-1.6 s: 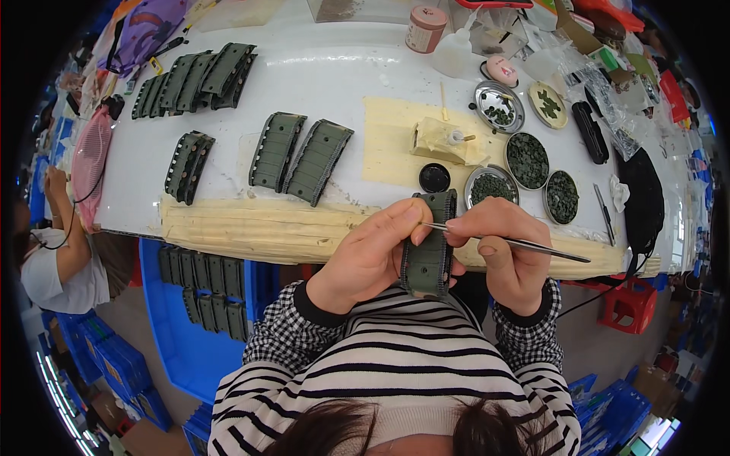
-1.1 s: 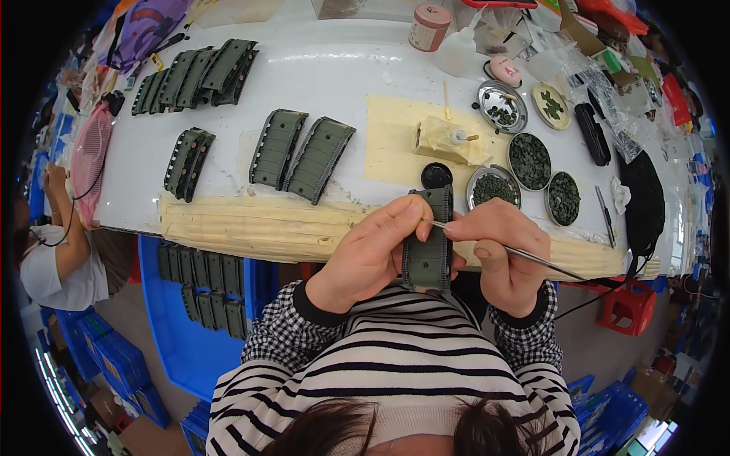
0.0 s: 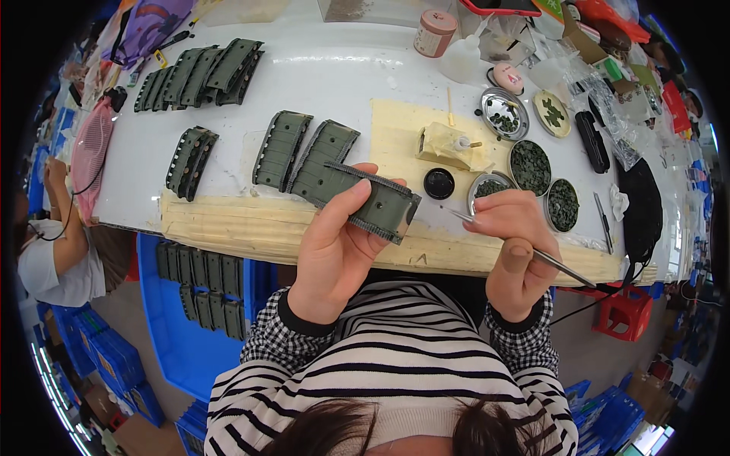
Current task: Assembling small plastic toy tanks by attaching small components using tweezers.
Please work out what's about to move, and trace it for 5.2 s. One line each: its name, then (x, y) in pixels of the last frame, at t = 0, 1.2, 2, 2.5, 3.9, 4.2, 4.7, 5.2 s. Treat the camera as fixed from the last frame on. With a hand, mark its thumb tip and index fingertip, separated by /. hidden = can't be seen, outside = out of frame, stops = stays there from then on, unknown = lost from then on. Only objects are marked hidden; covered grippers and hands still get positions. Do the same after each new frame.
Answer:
green toy tank hull: (372, 203) (380, 207) (379, 208) (383, 211) (386, 213) (387, 207) (370, 182) (370, 180)
metal tweezers: (525, 250) (502, 246) (499, 253) (500, 282) (502, 283) (511, 277) (523, 287) (531, 273)
left hand: (356, 188)/(371, 165) (368, 191)/(389, 176) (372, 192)/(387, 178) (375, 196)/(396, 176) (380, 198)/(402, 183) (369, 185)/(402, 166) (306, 154)/(385, 151) (306, 152)/(388, 151)
right hand: (497, 235)/(478, 218) (470, 237)/(453, 221) (457, 243)/(452, 227) (449, 295)/(453, 252) (455, 280)/(449, 258) (474, 288)/(466, 250) (496, 302)/(481, 256) (496, 264)/(488, 232)

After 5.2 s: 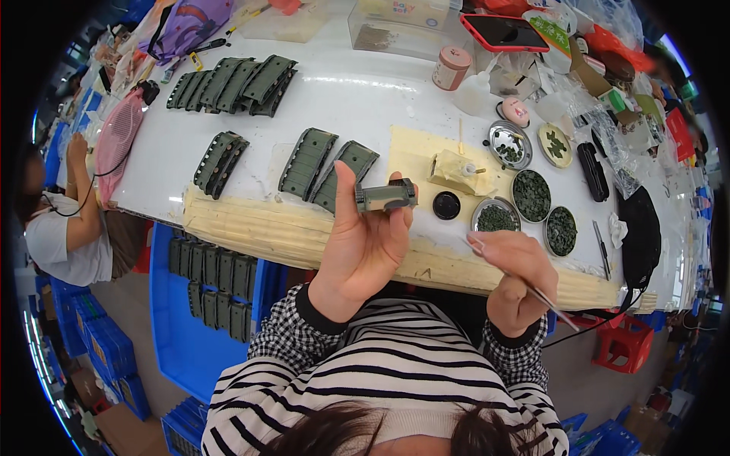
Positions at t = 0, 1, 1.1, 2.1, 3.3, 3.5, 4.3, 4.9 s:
green toy tank hull: (384, 196) (414, 236) (418, 238) (427, 262) (378, 215) (383, 223) (401, 223) (402, 223)
metal tweezers: (522, 283) (535, 225) (539, 231) (502, 262) (498, 228) (513, 260) (492, 281) (483, 296)
left hand: (331, 167)/(402, 172) (412, 225)/(418, 191) (409, 217)/(424, 210) (418, 218)/(429, 249) (374, 212)/(374, 180) (370, 204)/(376, 187) (386, 201)/(399, 193) (386, 201)/(398, 193)
right hand: (491, 274)/(485, 246) (515, 211)/(508, 207) (517, 218)/(507, 213) (464, 257)/(456, 242) (474, 216)/(467, 210) (489, 253)/(473, 239) (471, 283)/(449, 263) (448, 289)/(443, 269)

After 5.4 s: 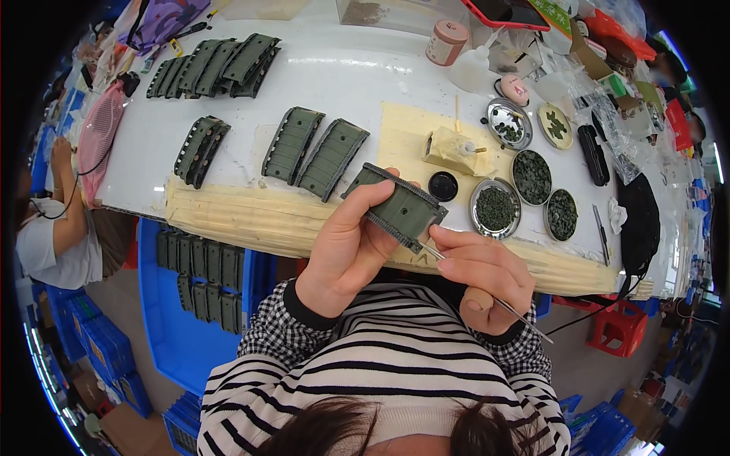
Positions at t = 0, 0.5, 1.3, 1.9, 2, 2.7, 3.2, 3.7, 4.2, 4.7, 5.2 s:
green toy tank hull: (397, 206) (390, 194) (407, 170) (406, 192) (404, 194) (406, 202) (417, 196) (436, 237) (428, 297) (412, 254) (417, 232)
metal tweezers: (486, 291) (528, 273) (538, 269) (508, 287) (503, 287) (500, 299) (534, 309) (506, 271) (568, 263) (539, 206) (549, 200)
left hand: (381, 183)/(394, 172) (363, 176)/(380, 148) (360, 159)/(424, 174) (350, 174)/(405, 178) (350, 175)/(403, 176) (353, 184)/(399, 181) (369, 184)/(431, 194) (380, 231)/(421, 187) (426, 310)/(446, 269) (417, 264)/(422, 221) (420, 247)/(419, 213)
right hand: (444, 289)/(445, 260) (534, 294)/(499, 243) (550, 283)/(511, 238) (459, 293)/(474, 243) (452, 287)/(467, 244) (448, 284)/(466, 252) (479, 295)/(500, 261) (429, 264)/(494, 244) (588, 255)/(552, 211) (529, 197)/(534, 190) (534, 189)/(541, 183)

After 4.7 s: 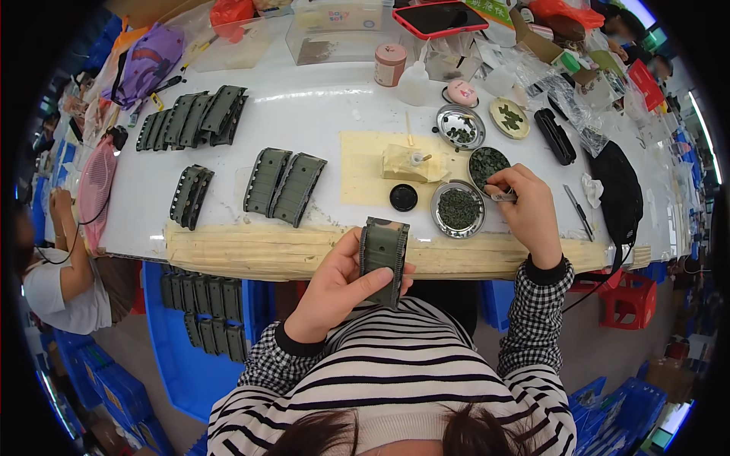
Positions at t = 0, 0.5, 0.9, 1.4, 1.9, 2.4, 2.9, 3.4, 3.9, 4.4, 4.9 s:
green toy tank hull: (382, 262) (384, 242) (383, 235) (383, 237) (390, 232) (371, 228) (382, 231) (385, 232) (385, 236) (387, 234) (379, 232)
metal tweezers: (504, 197) (513, 189) (519, 192) (520, 222) (462, 253) (457, 260) (442, 250) (439, 253) (435, 263) (447, 259) (553, 219)
left hand: (387, 270)/(388, 231) (388, 254)/(383, 225) (384, 249)/(380, 222) (389, 242)/(378, 193) (390, 226)/(407, 231) (381, 230)/(378, 192) (391, 242)/(370, 184) (392, 245)/(377, 189) (392, 248)/(379, 195) (395, 245)/(378, 191) (388, 238)/(371, 188)
right hand: (493, 191)/(496, 184) (496, 182)/(501, 175) (502, 178)/(499, 167) (479, 202)/(477, 187) (405, 238)/(400, 221) (420, 225)/(422, 209) (419, 212)/(417, 194) (426, 218)/(420, 194) (418, 227)/(415, 204) (413, 227)/(415, 202) (538, 210)/(544, 206)

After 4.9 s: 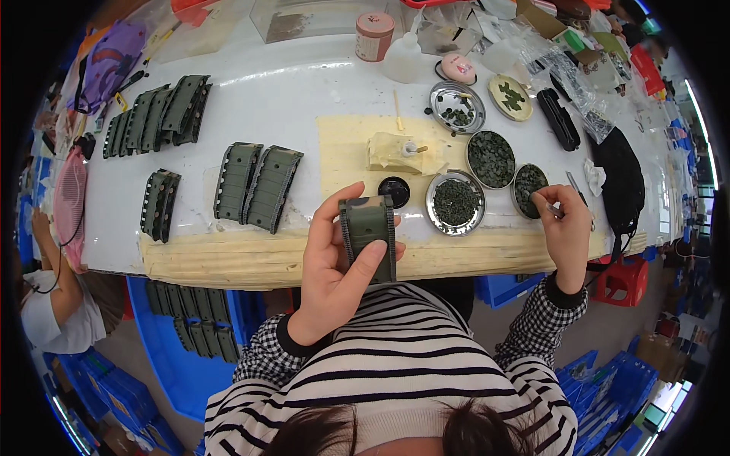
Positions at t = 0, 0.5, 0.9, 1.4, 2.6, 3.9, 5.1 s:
green toy tank hull: (368, 237) (369, 241) (361, 240) (379, 241) (385, 242) (372, 239) (372, 265)
metal tweezers: (555, 211) (544, 201) (564, 204) (484, 274) (434, 277) (467, 189) (479, 237)
thin glue applicator needle: (421, 149) (421, 149) (421, 149) (421, 149) (421, 149) (421, 149) (412, 205)
left hand: (379, 245)/(356, 186) (378, 247)/(358, 190) (371, 247)/(347, 190) (386, 240)/(400, 233) (382, 259)/(374, 191) (369, 253)/(364, 201) (349, 227)/(395, 212)
right hand: (540, 199)/(546, 196) (534, 197)/(537, 192) (548, 189)/(554, 195) (427, 247)/(426, 233) (401, 232)/(400, 215) (438, 158)/(439, 135) (427, 199)/(424, 191)

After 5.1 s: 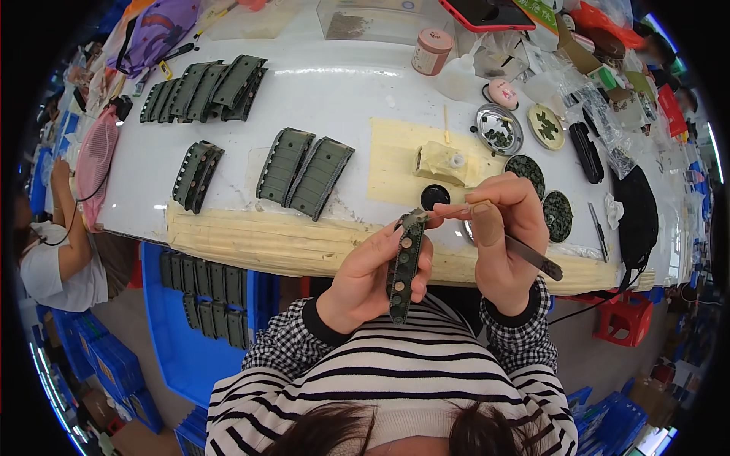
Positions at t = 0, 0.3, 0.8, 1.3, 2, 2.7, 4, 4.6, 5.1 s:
green toy tank hull: (405, 264) (405, 264) (388, 239) (414, 238) (403, 246) (280, 205) (251, 165) stops
metal tweezers: (516, 245) (515, 245) (491, 197) (517, 253) (505, 248) (490, 198) (515, 248) (457, 301) (539, 235)
green toy tank hull: (195, 176) (195, 176) (195, 176) (195, 176) (195, 176) (195, 176) (178, 171) (381, 239) (386, 221)
thin glue applicator needle: (462, 209) (461, 208) (468, 154) (462, 217) (453, 216) (460, 150) stops
left hand: (393, 224)/(436, 217) (393, 224)/(436, 217) (359, 202)/(403, 180) (414, 255)/(401, 187) (422, 263)/(392, 184) (296, 205)/(270, 158) (189, 177)/(158, 164) (347, 265)/(365, 182) (374, 220)/(387, 192)
right hand: (474, 206)/(472, 198) (475, 206)/(471, 199) (475, 160)/(477, 153) (482, 209)/(477, 196) (464, 206)/(459, 199) (476, 160)/(485, 140) (480, 224)/(484, 208) (395, 285)/(433, 224) (548, 226)/(526, 213)

